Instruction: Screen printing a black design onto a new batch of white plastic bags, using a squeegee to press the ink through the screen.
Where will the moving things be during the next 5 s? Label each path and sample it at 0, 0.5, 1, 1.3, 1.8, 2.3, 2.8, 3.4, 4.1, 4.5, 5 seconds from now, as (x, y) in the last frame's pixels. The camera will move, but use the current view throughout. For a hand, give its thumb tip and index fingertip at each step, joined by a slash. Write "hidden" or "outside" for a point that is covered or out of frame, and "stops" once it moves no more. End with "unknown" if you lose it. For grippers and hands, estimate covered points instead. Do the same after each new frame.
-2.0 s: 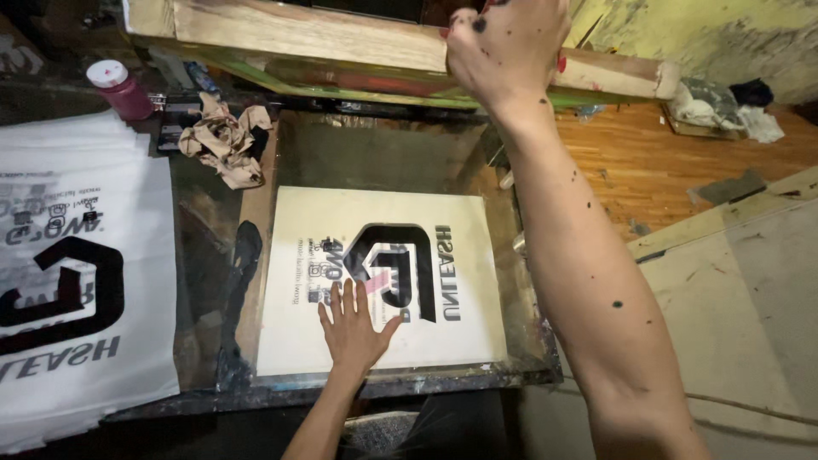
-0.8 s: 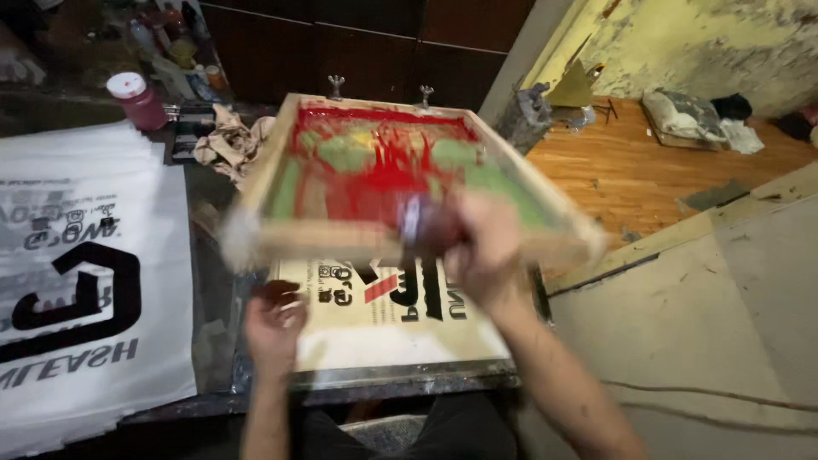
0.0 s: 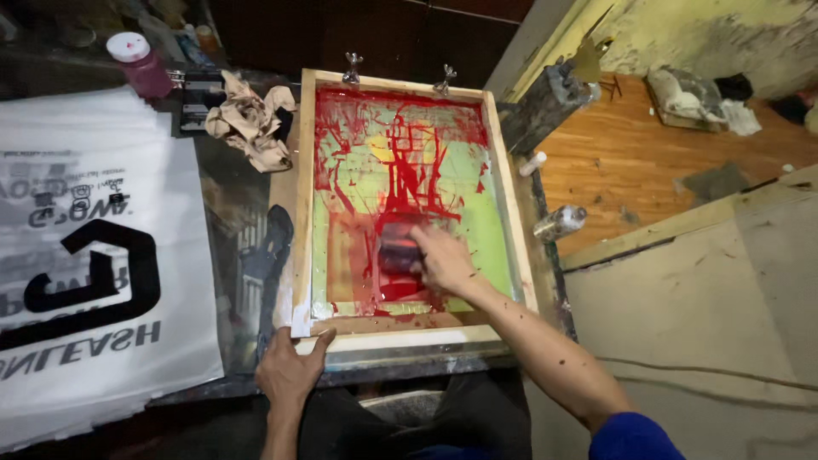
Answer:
wooden printing screen: (403, 207) (404, 202) (441, 160) (473, 94) (478, 79) (460, 58) (490, 64) (485, 63) (497, 100) (408, 210) (408, 200)
ink-stained squeegee: (404, 250) (399, 226) (494, 181) outside outside outside outside outside outside (431, 204) (402, 251)
white printed plastic bag: (437, 280) (437, 280) (437, 280) (420, 263) (51, 319) outside hidden hidden hidden hidden hidden
white printed plastic bag: (87, 275) (87, 275) (87, 275) (87, 275) (87, 275) (87, 275) (295, 290) (408, 263) (415, 265) hidden hidden
left hand: (331, 333)/(295, 341) (331, 331)/(297, 340) (327, 256)/(299, 234) (303, 276)/(297, 255) (133, 209)/(108, 171) (271, 361)/(250, 329) (401, 305)/(374, 262) (448, 283)/(414, 252) (434, 286)/(405, 260) (327, 326)/(292, 319) (330, 334)/(298, 344)
right hand: (427, 273)/(405, 243) (425, 237)/(413, 220) (510, 192)/(515, 167) (553, 95)/outside (559, 64)/outside (557, 21)/outside (572, 25)/outside (563, 29)/outside (558, 87)/(585, 7) (444, 209)/(436, 191) (426, 274)/(415, 253)

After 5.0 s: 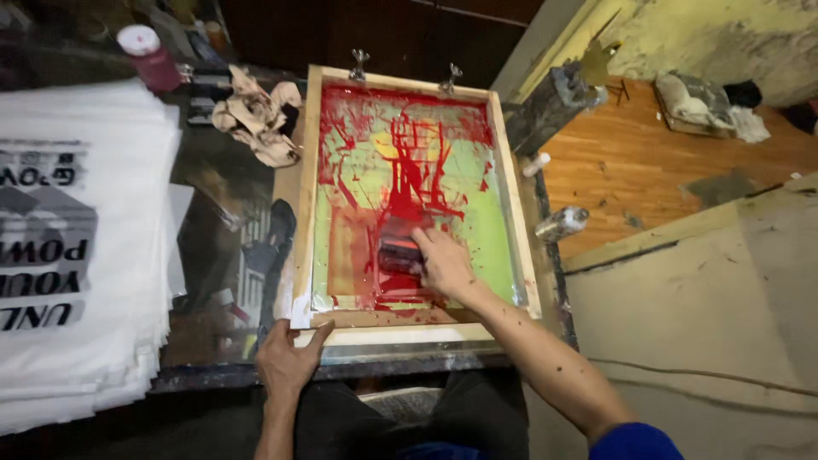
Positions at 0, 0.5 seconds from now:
ink-stained squeegee: (403, 249) (396, 223)
right hand: (425, 272)/(415, 251) (423, 231)/(411, 211)

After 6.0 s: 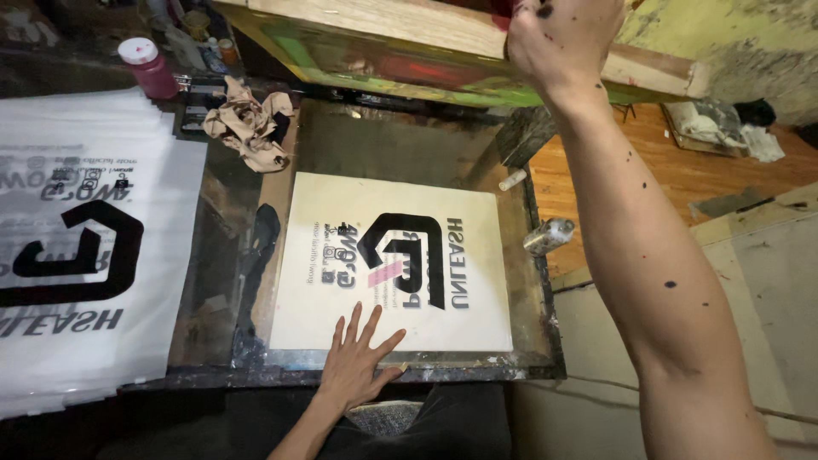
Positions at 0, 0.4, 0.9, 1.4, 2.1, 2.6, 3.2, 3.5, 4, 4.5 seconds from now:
wooden printing screen: (454, 51) (408, 140) (391, 213) (395, 203) (409, 140) (411, 85) (417, 106) (413, 111) (425, 100) (424, 86)
ink-stained squeegee: (505, 10) (480, 129) (386, 209) (378, 296) (444, 191) (472, 68) (489, 59) (489, 35) (489, 20) (477, 21)
white printed plastic bag: (394, 262) (385, 272) (385, 272) (385, 272) (385, 272) (288, 281) outside outside outside hidden
white printed plastic bag: (77, 256) (77, 256) (77, 256) (77, 256) (77, 256) (77, 256) (77, 256) (77, 256) (235, 291) (386, 258)
left hand: (404, 370)/(405, 328) (357, 325)/(338, 300) (313, 332)/(280, 338) (317, 333)/(277, 339) (306, 274)/(286, 260) (176, 288)/(144, 302) (259, 331)/(251, 307) (143, 370)/(111, 345) (352, 276)/(334, 261) (424, 280)/(382, 241)
right hand: (550, 12)/(564, 11) (502, 136)/(505, 116) (399, 223)/(396, 199) (401, 284)/(385, 269) (461, 214)/(472, 181) (495, 132)/(496, 44) (508, 113)/(517, 46) (501, 102)/(515, 23) (508, 93)/(518, 1) (496, 92)/(504, 4)

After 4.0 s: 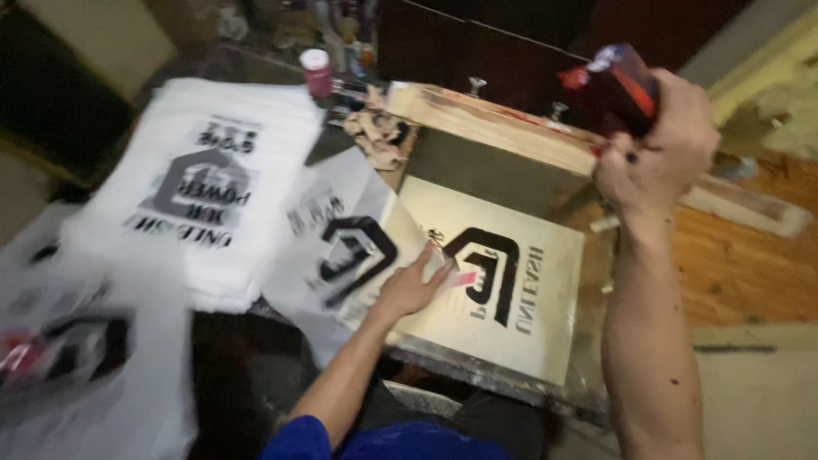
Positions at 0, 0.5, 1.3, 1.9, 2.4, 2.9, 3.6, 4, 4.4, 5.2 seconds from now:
wooden printing screen: (543, 143) (546, 132) (543, 127) (487, 220) (487, 208) (504, 192) (539, 138) (542, 135) (550, 131) (580, 126)
ink-stained squeegee: (616, 89) (605, 88) (609, 79) (478, 219) (478, 213) (531, 263) (648, 101) (652, 90) (644, 83) (648, 65)
white printed plastic bag: (351, 256) (470, 261) (471, 262) hidden hidden (457, 302) (308, 258) (223, 223) (228, 239) hidden
white printed plastic bag: (204, 192) (204, 192) (204, 192) (204, 192) (204, 192) (204, 192) (204, 192) (204, 192) (204, 192) (297, 181)
left hand: (438, 269)/(424, 253) (496, 291)/(467, 247) (503, 293)/(470, 251) (393, 305)/(362, 304) (394, 311)/(362, 305) (396, 259)/(385, 251) (222, 199)/(217, 202) (303, 237)/(295, 212) (372, 303)/(374, 295) (280, 206)/(287, 228)
right hand: (619, 151)/(647, 79) (608, 147)/(633, 79) (615, 138)/(637, 72) (490, 236)/(491, 216) (497, 238)/(491, 213) (537, 291)/(548, 263) (643, 154)/(668, 93) (654, 133)/(675, 76) (641, 132)/(670, 79) (649, 128)/(679, 56)

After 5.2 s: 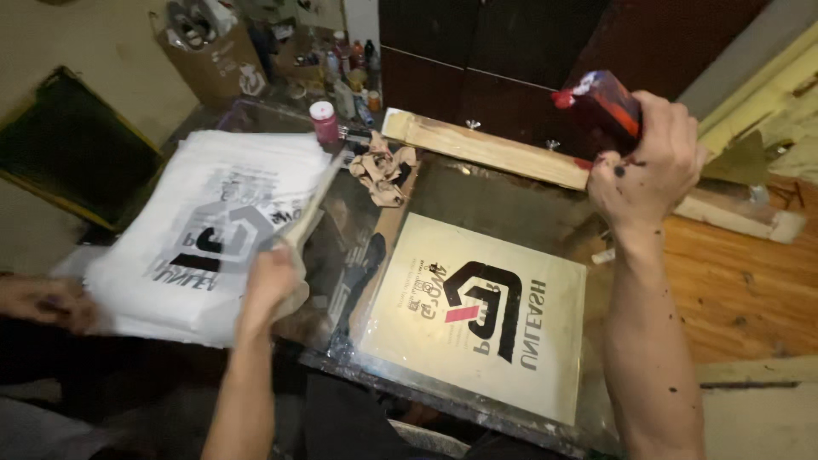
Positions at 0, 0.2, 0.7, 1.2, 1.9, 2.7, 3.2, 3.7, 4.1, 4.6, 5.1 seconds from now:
wooden printing screen: (550, 166) (558, 161) (565, 140) (564, 141) (540, 138) (484, 248) (480, 243) (481, 253) (491, 223) (512, 166) (540, 160)
ink-stained squeegee: (603, 111) (607, 100) (619, 62) (612, 79) (597, 80) (487, 280) (462, 302) (467, 268) (511, 295) (565, 122) (602, 100)
white printed plastic bag: (300, 224) (282, 237) (347, 302) (396, 325) (469, 301) hidden hidden hidden (449, 333) (405, 313) (231, 279)
left hand: (282, 247)/(290, 268) (244, 315)/(260, 308) (323, 398)/(324, 381) (441, 391)/(437, 360) (524, 358)/(513, 322) (391, 332)/(377, 332) (392, 344)/(365, 343) (393, 345)/(364, 346) (392, 296)/(379, 290) (319, 292)/(322, 269) (387, 299)/(388, 285)
right hand: (612, 166)/(629, 103) (620, 155)/(636, 96) (628, 117)/(651, 61) (615, 126)/(643, 65) (607, 133)/(624, 68) (508, 287)/(500, 267) (478, 319)/(472, 296) (487, 284)/(483, 259) (521, 321)/(530, 292) (590, 176)/(596, 109) (616, 154)/(628, 100)

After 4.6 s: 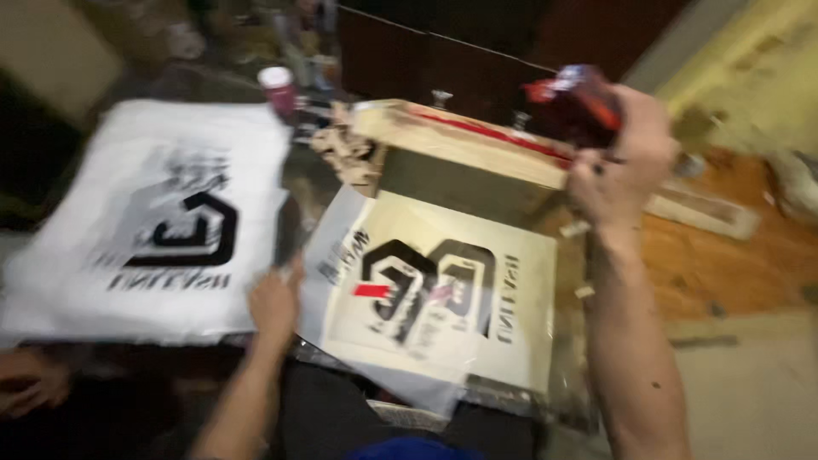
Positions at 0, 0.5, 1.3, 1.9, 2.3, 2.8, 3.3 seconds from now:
wooden printing screen: (518, 153) (545, 147) (543, 135) (546, 137) (545, 135) (484, 224) (464, 239)
ink-stained squeegee: (578, 107) (615, 85) (627, 68) (609, 76) (613, 76) (487, 285) (441, 305)
white printed plastic bag: (390, 300) (199, 270) hidden hidden hidden hidden hidden
white printed plastic bag: (179, 230) (179, 230) (317, 264) (463, 286) (462, 285) (450, 347) hidden
left hand: (297, 279)/(299, 255) (374, 289)/(373, 273) (394, 287)/(383, 254) (458, 311)/(452, 267) (458, 313)/(452, 269) (381, 305)/(361, 285) (378, 329)/(348, 323)
right hand: (600, 166)/(612, 96) (625, 144)/(644, 86) (638, 123)/(657, 67) (620, 136)/(640, 65) (622, 133)/(644, 62) (515, 294)/(507, 267) (458, 314)/(454, 291)

